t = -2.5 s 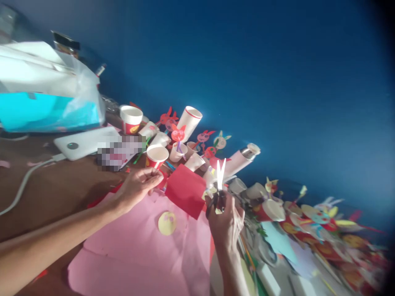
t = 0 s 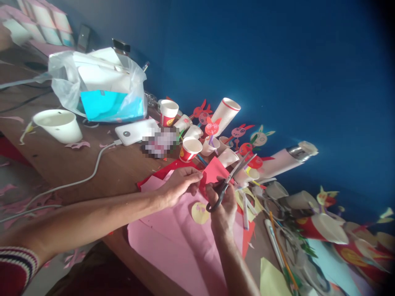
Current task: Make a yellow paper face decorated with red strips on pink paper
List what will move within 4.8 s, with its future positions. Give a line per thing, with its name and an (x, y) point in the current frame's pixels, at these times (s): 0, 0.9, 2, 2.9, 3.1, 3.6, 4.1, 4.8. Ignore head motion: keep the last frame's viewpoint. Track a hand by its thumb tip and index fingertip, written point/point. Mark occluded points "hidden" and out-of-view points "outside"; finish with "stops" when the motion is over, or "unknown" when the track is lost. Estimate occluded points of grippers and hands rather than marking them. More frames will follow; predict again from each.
black-handled scissors: (226, 183) (212, 185) (202, 191) (203, 192) (203, 192) (203, 194) (200, 196) (202, 197)
left hand: (204, 175)/(199, 180) (201, 167)/(195, 171) (200, 166)/(196, 170) (200, 166)/(197, 171) (200, 166)/(196, 171) (199, 166)/(196, 169) (195, 163)/(193, 166) (196, 165)/(194, 168)
right hand: (209, 186)/(216, 185) (203, 192)/(203, 187) (193, 201)/(195, 196) (193, 200)/(195, 197) (193, 201)/(195, 197) (192, 201)/(194, 197) (190, 204)/(191, 197) (193, 206)/(193, 200)

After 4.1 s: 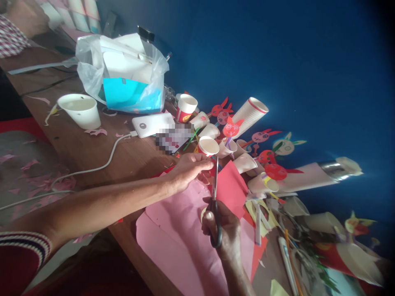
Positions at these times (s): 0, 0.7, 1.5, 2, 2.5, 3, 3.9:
black-handled scissors: (215, 201) (217, 204) (218, 203) (218, 203) (218, 204) (219, 205) (229, 203)
left hand: (214, 165)/(210, 168) (214, 168)/(212, 171) (214, 172)/(213, 173) (214, 173)/(214, 174) stops
right hand: (203, 209)/(204, 201) (207, 212)/(205, 204) (207, 214)/(207, 205) (211, 211)/(206, 203) (210, 214)/(207, 205) (211, 215)/(207, 207) (224, 214)/(218, 204)

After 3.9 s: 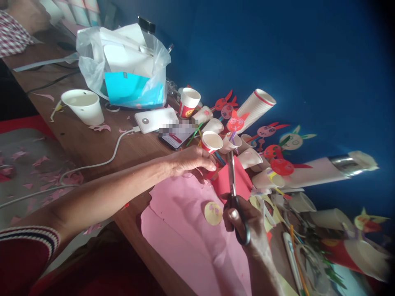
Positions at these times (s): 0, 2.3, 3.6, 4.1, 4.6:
black-handled scissors: (233, 197) (271, 246) (288, 228) (269, 199) (268, 197)
red paper sheet: (229, 179) (237, 188) (244, 186) (238, 175) (235, 169)
left hand: (215, 169)/(214, 169) (203, 161)/(205, 165) (240, 175)/(233, 173) stops
right hand: (228, 209)/(221, 198) (277, 264)/(273, 253) (277, 248)/(270, 225) (249, 201)/(254, 189) (246, 201)/(252, 189)

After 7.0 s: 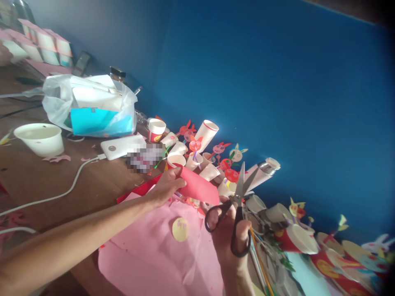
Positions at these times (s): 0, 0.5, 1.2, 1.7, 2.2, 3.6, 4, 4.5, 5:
black-handled scissors: (237, 201) (236, 200) (202, 211) (189, 211) (193, 211) (194, 210) (196, 210) stops
red paper sheet: (197, 187) (200, 195) (185, 167) (189, 168) (193, 174) (194, 182) (200, 179) (198, 176) (197, 176)
left hand: (188, 184)/(187, 181) (197, 193)/(194, 192) (189, 171)/(184, 170) (188, 169)/(183, 168) (193, 177)/(193, 171) (192, 185)/(191, 177) (195, 185)/(195, 176) stops
right hand: (249, 221)/(223, 199) (234, 211)/(220, 206) (202, 229)/(194, 207) (185, 226)/(181, 214) (188, 225)/(183, 210) (185, 225)/(187, 212) (189, 223)/(187, 212) (191, 226)/(188, 211) (191, 224)/(187, 215)

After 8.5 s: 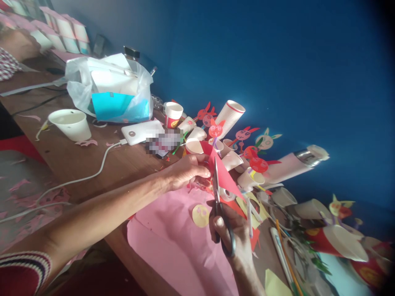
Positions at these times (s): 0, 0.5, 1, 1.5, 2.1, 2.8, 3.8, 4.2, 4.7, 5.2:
red paper sheet: (223, 174) (222, 175) (220, 175) (217, 168) (220, 174) (219, 186) (222, 172) (226, 187) (237, 191) (229, 186)
left hand: (212, 177)/(217, 169) (209, 176)/(215, 170) (207, 175)/(212, 168) (212, 170)/(213, 162) (206, 175)/(206, 168) (201, 179)/(205, 174) (216, 170)/(212, 174) (215, 167)/(210, 168) (216, 169)/(212, 171) (211, 169)/(209, 172)
right hand: (213, 216)/(206, 206) (209, 217)/(206, 206) (212, 217)/(206, 209) (207, 216)/(205, 206) (207, 220)/(202, 208) (205, 227)/(203, 211) (216, 209)/(206, 200) (212, 212)/(202, 203) (215, 215)/(202, 205) (216, 221)/(203, 207)

